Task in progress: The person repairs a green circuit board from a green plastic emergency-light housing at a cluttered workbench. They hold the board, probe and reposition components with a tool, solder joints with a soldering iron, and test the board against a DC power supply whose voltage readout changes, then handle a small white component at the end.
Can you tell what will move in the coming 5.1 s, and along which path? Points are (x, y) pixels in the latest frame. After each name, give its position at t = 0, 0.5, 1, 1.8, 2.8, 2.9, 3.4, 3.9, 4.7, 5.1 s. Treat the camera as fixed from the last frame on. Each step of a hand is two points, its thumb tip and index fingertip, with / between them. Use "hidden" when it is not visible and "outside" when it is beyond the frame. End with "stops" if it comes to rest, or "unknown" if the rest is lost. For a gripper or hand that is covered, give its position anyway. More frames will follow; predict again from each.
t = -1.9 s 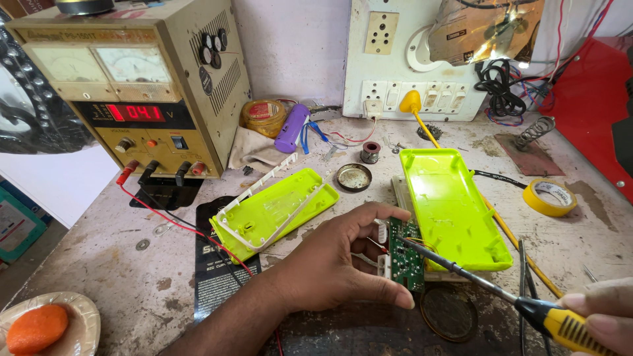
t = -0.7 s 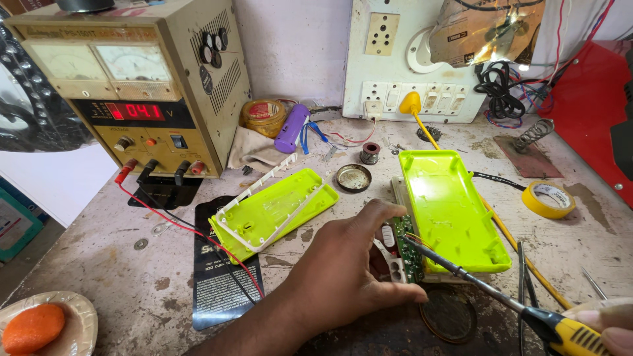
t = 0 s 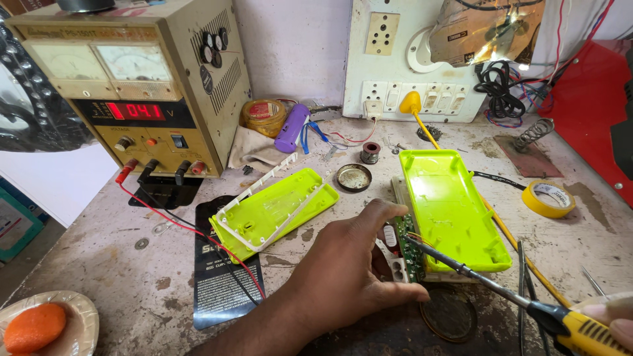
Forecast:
yellow soldering iron: (549, 315) (557, 308) (543, 311) (530, 308) (512, 324) (514, 323) (514, 317) (511, 320) (511, 319) (515, 315)
left hand: (423, 303)/(398, 211) (423, 303)/(400, 209) (422, 305)/(399, 212) (412, 300)/(404, 216) (409, 302)/(408, 221) (406, 302)/(408, 220) (404, 301)/(408, 221) (407, 305)/(408, 221) stops
right hand: (568, 315)/(563, 296) (570, 316)/(564, 297) (577, 319)/(569, 300) (574, 321)/(564, 304) (571, 334)/(560, 315) (570, 334)/(560, 315) (567, 332)/(558, 312) (564, 342)/(554, 318) (564, 338)/(554, 316) (566, 331)/(556, 311)

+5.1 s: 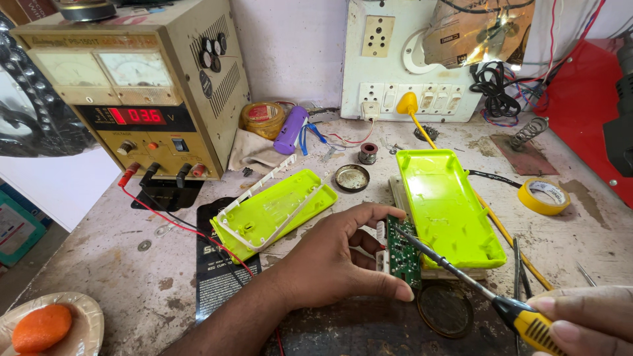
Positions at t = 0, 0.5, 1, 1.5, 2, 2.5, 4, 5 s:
yellow soldering iron: (511, 311) (507, 316) (517, 312) outside (609, 92) (573, 126) stops
left hand: (405, 300)/(404, 218) (405, 301)/(404, 218) (404, 300)/(405, 218) (402, 300)/(401, 210) (376, 222)/(398, 212) (390, 240)/(402, 215) (397, 229)/(399, 231) (403, 237)/(407, 225)
right hand: (563, 326)/(553, 307) (558, 330)/(552, 311) (560, 314)/(558, 302) outside (571, 107)/(600, 105) (444, 314)/(473, 183) (403, 298)/(406, 217) (405, 307)/(410, 214)

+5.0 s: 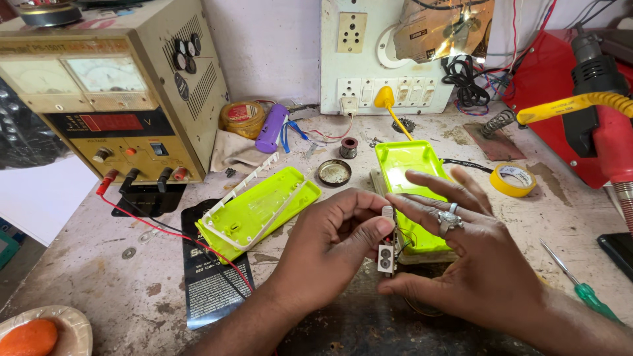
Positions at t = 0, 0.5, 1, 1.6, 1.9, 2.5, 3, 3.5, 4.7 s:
green and brown circuit board: (390, 241) (403, 228) (417, 228) (408, 234) (406, 235) (407, 237) (415, 223) (413, 227) (419, 227)
left hand: (386, 225)/(390, 214) (426, 306)/(401, 187) (444, 281)/(404, 185) (429, 268)/(402, 192) (426, 270)/(407, 193) (427, 273)/(405, 199) (448, 264)/(411, 188) (440, 262)/(417, 196) (446, 265)/(417, 193)
right hand: (392, 291)/(391, 202) (412, 273)/(411, 178) (443, 266)/(421, 185) (431, 267)/(412, 201) (433, 266)/(408, 207) (431, 220)/(426, 204) (434, 210)/(426, 191) (432, 217)/(427, 204) (437, 212)/(429, 200)

